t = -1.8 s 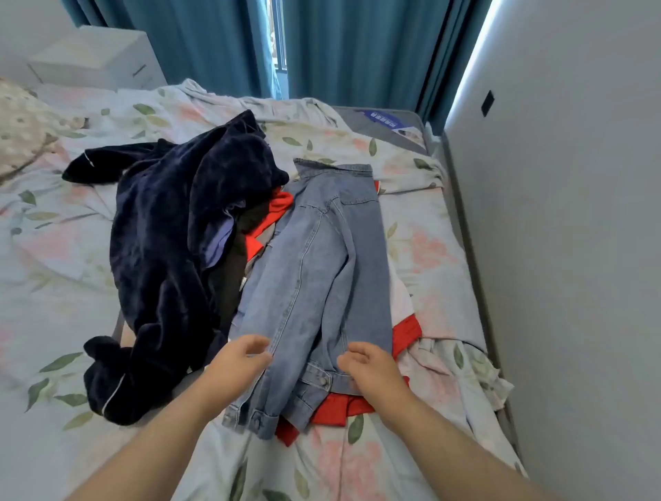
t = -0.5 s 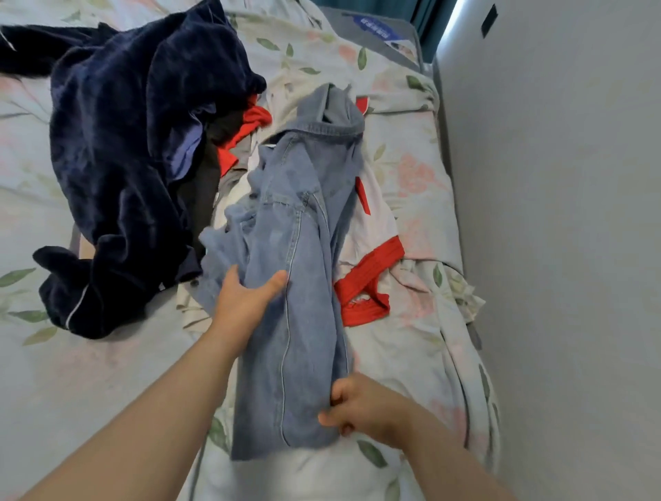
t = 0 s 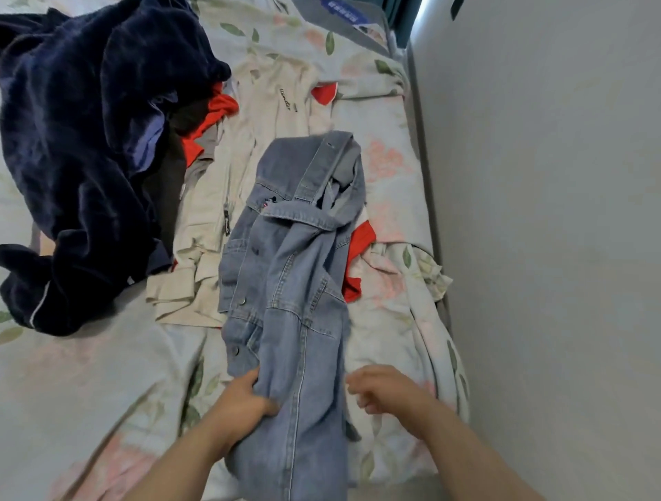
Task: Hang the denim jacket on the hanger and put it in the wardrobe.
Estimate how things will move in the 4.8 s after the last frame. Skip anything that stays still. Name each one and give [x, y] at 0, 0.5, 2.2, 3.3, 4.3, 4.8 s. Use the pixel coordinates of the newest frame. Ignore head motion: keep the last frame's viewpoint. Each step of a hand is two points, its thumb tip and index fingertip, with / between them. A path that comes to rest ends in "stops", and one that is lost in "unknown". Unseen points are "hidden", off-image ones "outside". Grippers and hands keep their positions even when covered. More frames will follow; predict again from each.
blue denim jacket: [294, 310] [302, 291] [270, 271] [307, 262] hidden hidden
left hand: [277, 412]/[284, 384] [283, 402]/[270, 410] [191, 263]/[192, 284] [298, 230]/[288, 237] unknown
right hand: [349, 391]/[345, 390] [314, 283]/[324, 286] [364, 269]/[361, 261] [333, 265]/[326, 266] unknown

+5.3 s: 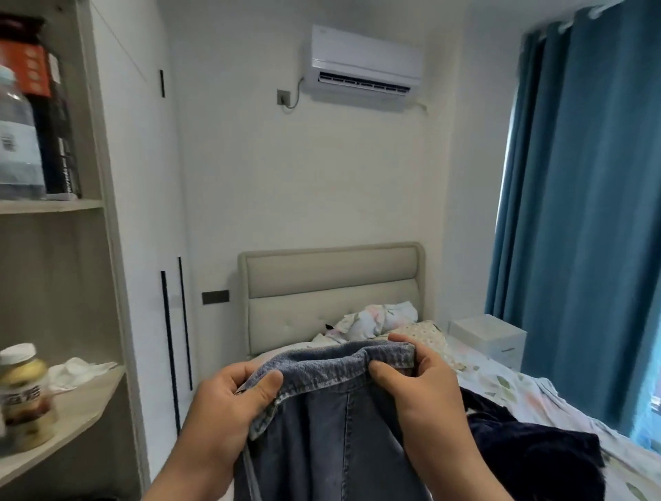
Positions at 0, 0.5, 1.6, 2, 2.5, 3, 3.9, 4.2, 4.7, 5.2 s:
blue denim jacket: [328, 429] [196, 399] [212, 307] [203, 296] [194, 294] [186, 283] [193, 282] [206, 281] [212, 282] [214, 286]
white wardrobe door with black handle: [168, 238] [168, 238] [168, 238] [168, 238] [168, 238] [168, 238] [179, 233] [200, 229] [210, 229] [215, 230]
left hand: [284, 375]/[289, 377] [154, 356]/[160, 357] [187, 301]/[187, 299] [178, 286]/[177, 282] [175, 280]/[173, 278] [178, 284]/[180, 279] [185, 281]/[187, 276] [197, 281]/[198, 276] [200, 276]/[200, 270] [204, 273]/[203, 270]
right hand: [369, 367]/[378, 338] [242, 350]/[252, 325] [228, 295]/[231, 286] [218, 280]/[218, 277] [204, 280]/[202, 279] [175, 276]/[172, 272] [182, 273]/[191, 274] [209, 268]/[218, 271] [226, 263]/[228, 260] [238, 260]/[235, 257]

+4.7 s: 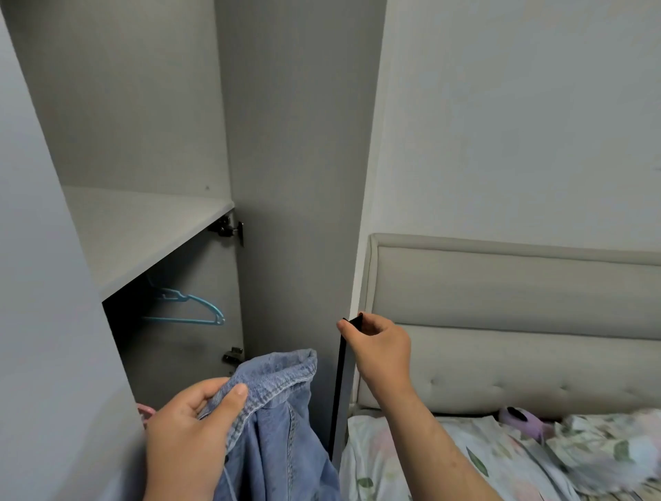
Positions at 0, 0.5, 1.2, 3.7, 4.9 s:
blue denim jacket: [274, 434] [286, 424] [256, 422] outside hidden
light blue plastic hanger: [170, 305] [170, 305] [170, 305] [233, 431] hidden
white wardrobe door with black handle: [299, 217] [317, 220] [302, 236] [302, 236] hidden
left hand: [246, 386]/[242, 379] [265, 358]/[262, 350] [232, 383]/[233, 383] [293, 474]/[298, 476] unknown
right hand: [337, 319]/[343, 317] [370, 302]/[365, 298] [254, 341]/[248, 341] outside/[283, 466] unknown

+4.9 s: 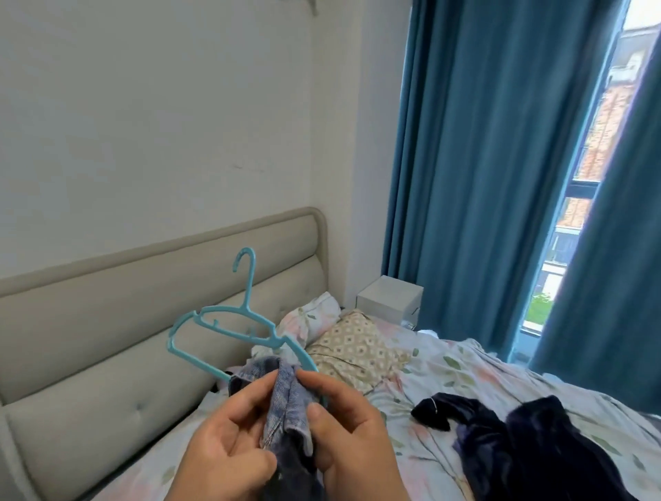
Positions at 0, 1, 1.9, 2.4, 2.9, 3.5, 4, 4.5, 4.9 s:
blue denim jacket: [281, 434] [333, 481] [378, 475] [417, 465] [429, 489] outside outside outside outside
light blue plastic hanger: [243, 329] [329, 384] [447, 406] [473, 410] [473, 458] [479, 458] [432, 482] [435, 492] [430, 478]
left hand: [289, 480]/[309, 383] [310, 462]/[332, 435] [327, 374]/[346, 365] [367, 383]/[385, 378] [401, 411]/[409, 408] [398, 439]/[397, 443] [403, 452]/[409, 459] [392, 468]/[389, 467] [386, 457]/[391, 454]
right hand: [295, 421]/[285, 383] [376, 499]/[373, 481] [515, 500]/[519, 459] [526, 492]/[516, 458] outside outside outside outside outside

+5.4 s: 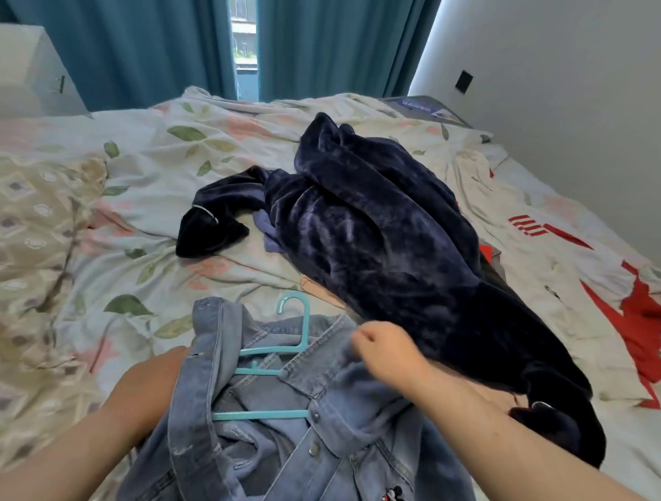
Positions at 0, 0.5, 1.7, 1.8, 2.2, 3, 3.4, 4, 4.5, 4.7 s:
blue denim jacket: [305, 429] [297, 439] [302, 438] [307, 437] [306, 446] [287, 453] [272, 403] [217, 362] [209, 349] [208, 351]
light blue plastic hanger: [286, 346] [296, 362] [296, 375] [291, 375] [287, 380] [276, 387] [269, 379] [205, 263] stops
right hand: [356, 341]/[360, 360] [343, 369]/[364, 373] [349, 342]/[339, 335] [358, 346]/[350, 338] [336, 361]/[349, 368] [320, 389]/[323, 360] [309, 382]/[312, 353] [246, 264]/[258, 250] [245, 270]/[254, 257] [244, 271]/[255, 258]

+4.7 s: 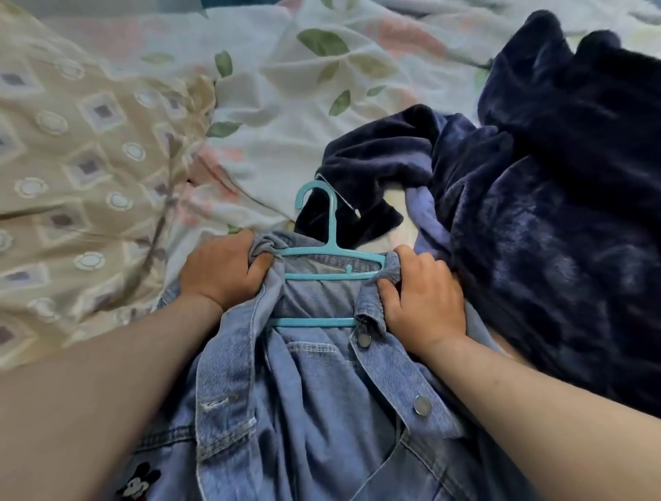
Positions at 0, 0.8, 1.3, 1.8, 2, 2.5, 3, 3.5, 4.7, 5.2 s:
blue denim jacket: [320, 398] [328, 446] outside outside outside outside outside outside outside outside
light blue plastic hanger: [330, 263] [329, 284] [321, 291] stops
left hand: [268, 251]/[246, 257] [267, 258]/[249, 245] outside outside outside outside outside outside outside outside
right hand: [383, 280]/[399, 259] [411, 314]/[415, 286] outside outside outside outside outside outside outside outside

